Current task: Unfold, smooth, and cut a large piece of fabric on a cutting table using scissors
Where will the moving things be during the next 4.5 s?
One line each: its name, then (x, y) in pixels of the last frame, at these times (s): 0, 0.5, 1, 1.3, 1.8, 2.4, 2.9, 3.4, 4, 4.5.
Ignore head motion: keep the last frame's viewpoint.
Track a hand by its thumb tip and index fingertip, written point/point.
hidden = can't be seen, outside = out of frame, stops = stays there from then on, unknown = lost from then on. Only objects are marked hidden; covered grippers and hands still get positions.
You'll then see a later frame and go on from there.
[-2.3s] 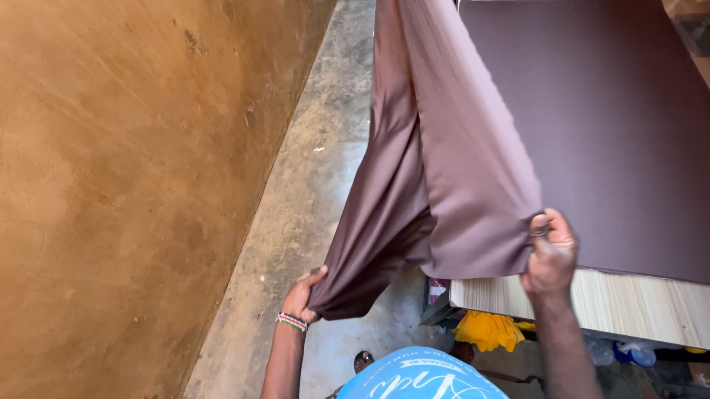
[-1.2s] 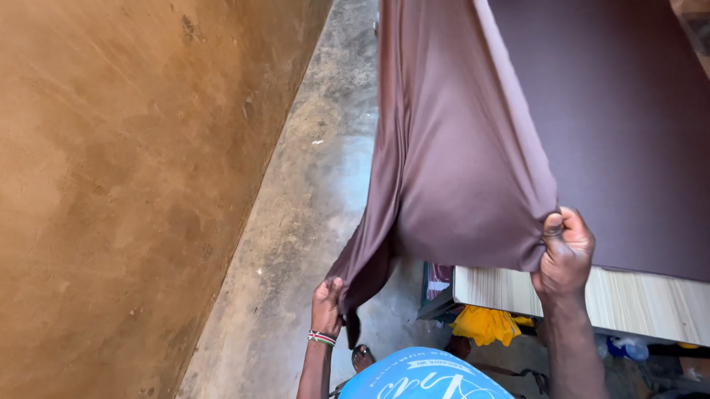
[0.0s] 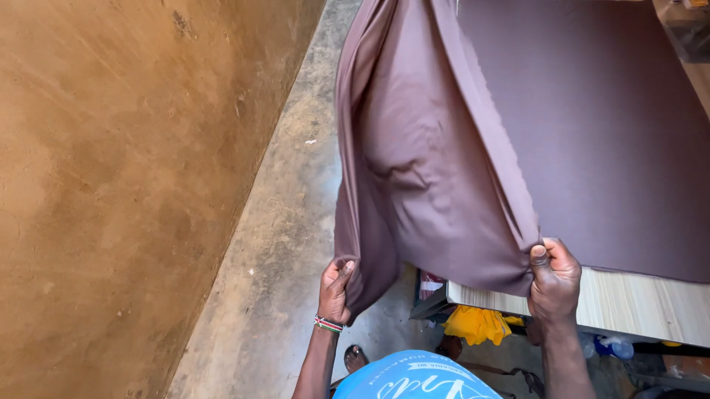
large mauve fabric sheet: (427, 155) (444, 155) (422, 157) (425, 147) (426, 152) (428, 151) (424, 154) (436, 150) (405, 137) (432, 139)
left hand: (354, 265)/(355, 260) (340, 265)/(340, 265) (261, 254)/(266, 261) (340, 255)/(341, 264) (323, 258)/(326, 259) (319, 259)/(322, 261) (315, 260)/(320, 257) (295, 269)/(299, 284) (275, 256)/(278, 257) (352, 237)/(357, 242)
right hand: (536, 246)/(529, 248) (558, 234)/(552, 234) (598, 217)/(598, 218) (538, 224)/(533, 226) (549, 226)/(545, 229) (547, 225)/(541, 228) (542, 228)/(536, 231) (591, 214)/(588, 213) (574, 207)/(571, 208) (532, 255)/(524, 247)

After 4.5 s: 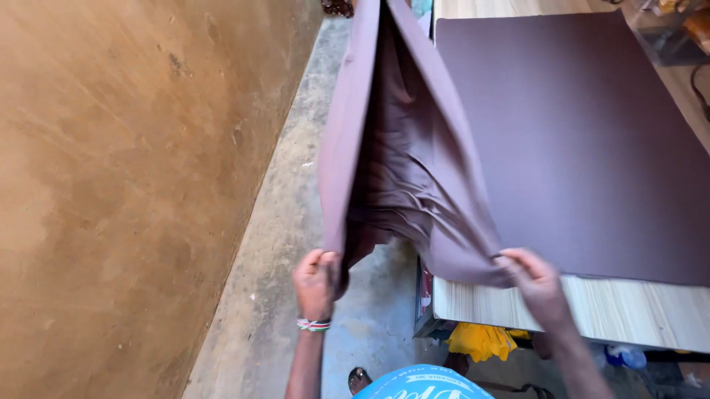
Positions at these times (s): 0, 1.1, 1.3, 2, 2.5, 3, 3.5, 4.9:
large mauve fabric sheet: (399, 155) (385, 120) (396, 123) (389, 131) (390, 145) (382, 157) (368, 154) (253, 144)
left hand: (330, 254)/(335, 258) (389, 239)/(397, 245) (398, 240)/(405, 244) (393, 242)/(402, 242) (395, 253)/(403, 253) (392, 254)/(399, 252) (385, 252)/(389, 264) unknown
right hand: (504, 261)/(496, 255) (411, 257)/(409, 253) (412, 249)/(410, 246) (406, 248)/(399, 242) (411, 262)/(404, 258) (398, 264)/(396, 262) (382, 271)/(380, 271) (402, 304)/(406, 302)

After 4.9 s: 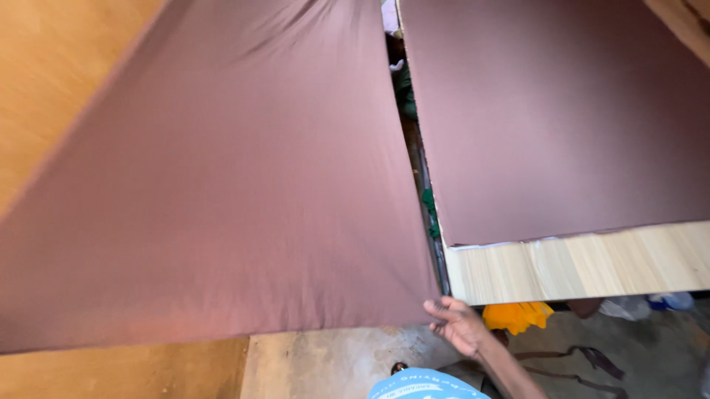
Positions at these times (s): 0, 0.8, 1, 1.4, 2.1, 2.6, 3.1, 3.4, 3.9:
large mauve fabric sheet: (244, 177) (474, 96) (509, 90) (544, 91) (559, 100) (565, 99) (565, 105) (565, 113) (558, 125)
right hand: (428, 304)/(432, 300) (685, 186)/(691, 187) outside outside outside outside outside outside outside

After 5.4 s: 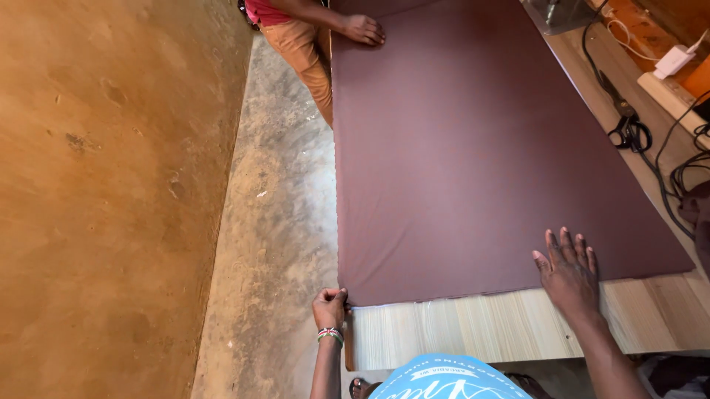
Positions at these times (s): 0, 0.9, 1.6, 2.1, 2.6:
right hand: (536, 257)/(548, 232) (541, 283)/(554, 261) stops

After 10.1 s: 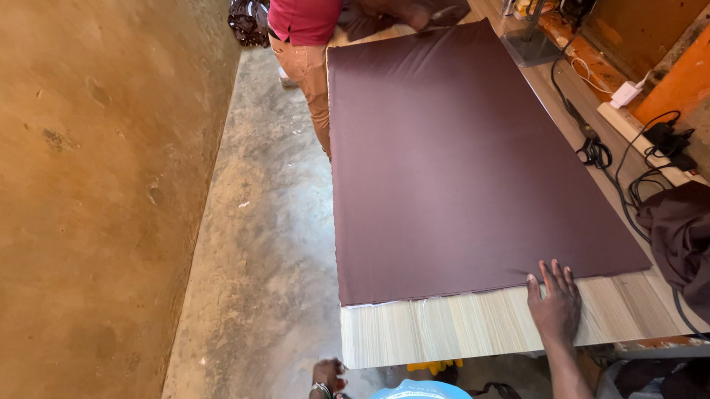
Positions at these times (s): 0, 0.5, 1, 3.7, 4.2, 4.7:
left hand: (336, 356)/(341, 364) (344, 284)/(341, 285) (352, 292)/(340, 288) unknown
right hand: (531, 280)/(542, 263) (535, 280)/(547, 264) (536, 281)/(546, 265) (381, 361)/(388, 341) (378, 360)/(388, 339) (375, 358)/(384, 338)

